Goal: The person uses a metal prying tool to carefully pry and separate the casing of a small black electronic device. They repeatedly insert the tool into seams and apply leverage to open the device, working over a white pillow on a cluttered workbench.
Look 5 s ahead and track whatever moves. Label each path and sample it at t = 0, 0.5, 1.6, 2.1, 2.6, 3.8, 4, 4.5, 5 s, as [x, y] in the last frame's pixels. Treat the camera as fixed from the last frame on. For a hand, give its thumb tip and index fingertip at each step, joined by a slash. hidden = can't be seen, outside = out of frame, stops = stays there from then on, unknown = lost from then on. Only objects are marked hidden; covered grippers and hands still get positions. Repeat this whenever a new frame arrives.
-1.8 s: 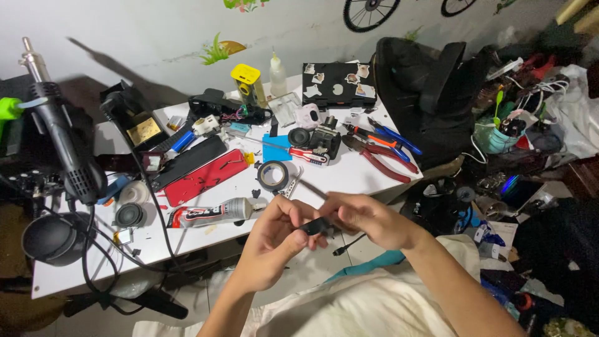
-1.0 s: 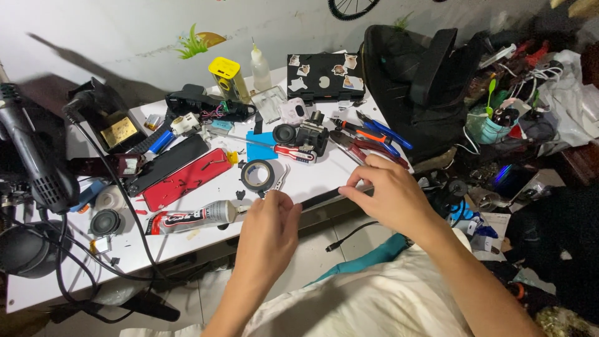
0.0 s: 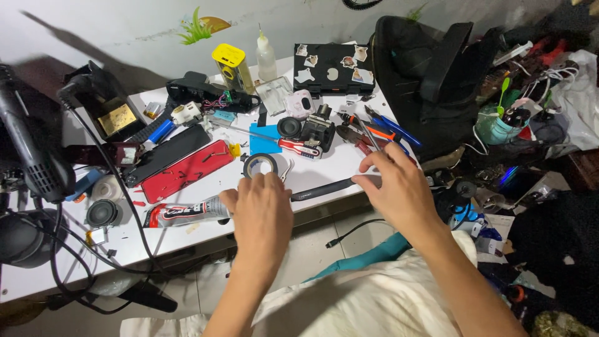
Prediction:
slim metal utility knife: [371, 139] [354, 174] [335, 188] [335, 189] [335, 191] [341, 192] [341, 193] [357, 189] [370, 184]
left hand: [284, 194]/[276, 194] [298, 217]/[297, 194] [311, 224]/[300, 205] [306, 216]/[296, 213] [309, 221]/[295, 211] [309, 220]/[294, 211] [313, 219]/[301, 203] [309, 219]/[299, 205] [306, 218]/[299, 204]
right hand: [361, 177]/[365, 171] [364, 191]/[344, 182] [359, 186]/[325, 185] [353, 189]/[322, 189] [354, 190]/[322, 192] [363, 193]/[335, 189] [361, 195]/[335, 191] [382, 186]/[350, 187] [391, 182]/[359, 183]

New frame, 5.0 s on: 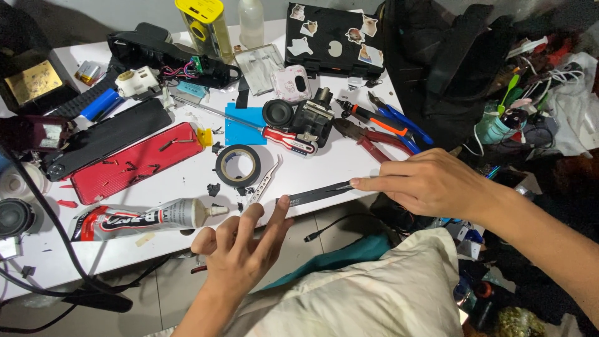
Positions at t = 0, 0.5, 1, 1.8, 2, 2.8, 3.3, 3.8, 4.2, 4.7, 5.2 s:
slim metal utility knife: [365, 182] [384, 179] [413, 174] [401, 190] [401, 194] [389, 183] [347, 171] [338, 169] [368, 179] stops
strip of black tape: [314, 195] [314, 195] [314, 195] [314, 195] [314, 195] [297, 186] [286, 181] [247, 199] [282, 243] [324, 265] [342, 260]
left hand: [292, 218]/[284, 203] [290, 217]/[283, 201] [290, 217]/[283, 202] [308, 184]/[333, 153] [301, 178]/[333, 145] [319, 166]/[330, 154] [277, 182]/[292, 168] [247, 204]/[257, 185] [286, 253]/[284, 216] [239, 255]/[244, 237] [213, 216]/[212, 219]
right hand: [388, 180]/[354, 180] [401, 178]/[373, 177] [421, 175]/[401, 171] [398, 196]/[390, 178] [392, 203]/[389, 184] [385, 198]/[380, 182] [356, 171]/[348, 165] [338, 185]/[338, 164] [286, 261]/[292, 224] [345, 256]/[340, 253] [358, 267]/[352, 258]

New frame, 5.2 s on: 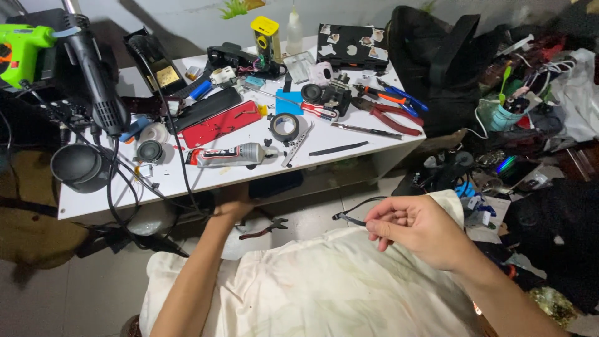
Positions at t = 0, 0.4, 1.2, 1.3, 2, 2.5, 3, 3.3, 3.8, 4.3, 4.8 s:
strip of black tape: [356, 221] [370, 239] outside outside [333, 330] outside outside outside outside outside outside
small black speaker housing: hidden [294, 203] outside outside outside outside stops
left hand: [251, 207]/[250, 210] [279, 232]/[266, 202] [304, 332]/[322, 312] [303, 331]/[324, 318] [314, 335]/[312, 336] outside outside outside outside outside outside
right hand: [369, 226]/[365, 222] [381, 247]/[382, 249] outside outside [347, 334]/[353, 334] outside outside outside outside outside outside

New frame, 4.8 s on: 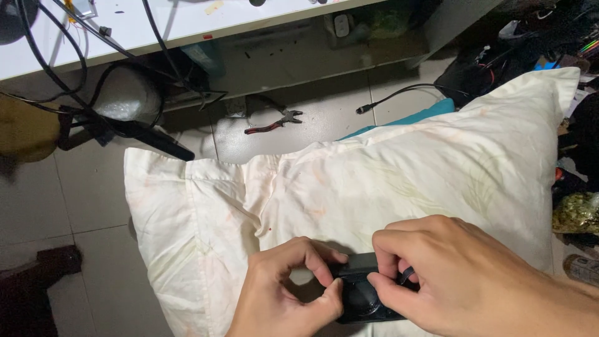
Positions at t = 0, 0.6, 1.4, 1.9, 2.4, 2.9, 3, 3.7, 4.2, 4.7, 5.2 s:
strip of black tape: [359, 274] [358, 276] [360, 277] [357, 273] [358, 273] [358, 272] [359, 274] [371, 280] [364, 292] [361, 289] [362, 286]
left hand: [343, 282]/[327, 288] [343, 280]/[327, 292] [342, 283]/[326, 292] [339, 277]/[326, 286] [339, 273]/[326, 285] [331, 278]/[338, 251] [333, 280]/[342, 258] [330, 282]/[338, 262] [351, 293]/[351, 282] [341, 295]/[334, 286] [338, 288]/[332, 284]
right hand: [376, 281]/[404, 286] [376, 284]/[403, 288] [378, 282]/[402, 286] [378, 276]/[398, 283] [376, 279]/[396, 285] [377, 275]/[395, 284] [378, 277]/[395, 285] [374, 286]/[391, 289] [373, 300]/[388, 298] [381, 297]/[392, 293] [387, 297]/[393, 291]

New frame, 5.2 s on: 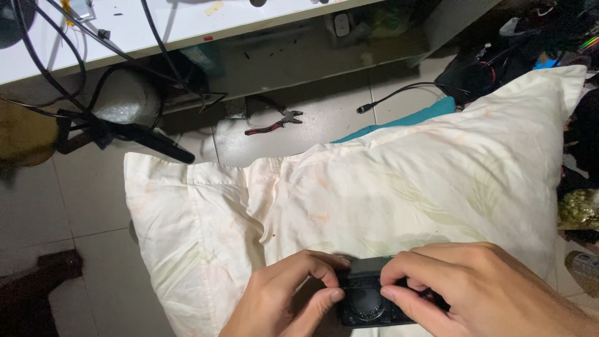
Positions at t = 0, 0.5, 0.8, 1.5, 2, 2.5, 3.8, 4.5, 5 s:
strip of black tape: [363, 288] [369, 281] [367, 276] [366, 274] [363, 272] [360, 275] [358, 280] stops
left hand: [339, 291]/[333, 287] [345, 283]/[336, 286] [350, 285]/[332, 294] [354, 284]/[336, 295] [348, 282]/[336, 289] [346, 285]/[328, 294] [344, 280]/[327, 307] [343, 277]/[331, 305] [345, 279]/[334, 302]
right hand: [388, 298]/[394, 293] [395, 289]/[410, 296] [391, 284]/[411, 291] [388, 279]/[411, 283] [387, 276]/[411, 281] [384, 284]/[407, 285] [380, 283]/[412, 293] stops

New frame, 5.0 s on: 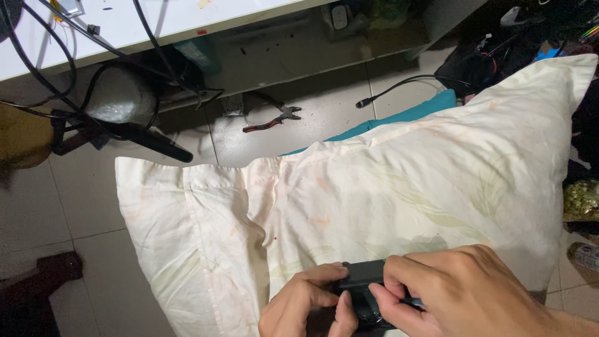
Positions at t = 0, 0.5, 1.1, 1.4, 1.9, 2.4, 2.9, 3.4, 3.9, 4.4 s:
strip of black tape: [358, 286] [357, 286] [356, 286] [355, 285] [354, 281] [355, 281] [361, 280] [363, 281] [367, 285] [379, 288]
left hand: [347, 287]/[336, 309] [342, 288]/[329, 311] [340, 294]/[322, 311] [342, 294]/[321, 307] [342, 290]/[324, 303] [343, 290]/[325, 306] [356, 289]/[351, 274] [355, 288]/[357, 279] [356, 293]/[356, 284] [362, 296]/[352, 289]
right hand: [382, 286]/[414, 298] [382, 288]/[413, 300] [380, 287]/[409, 298] [381, 287]/[410, 297] [380, 285]/[408, 295] [381, 287]/[409, 297] [381, 285]/[406, 294] [379, 287]/[406, 294] [375, 296]/[405, 294] [402, 306]/[437, 311]

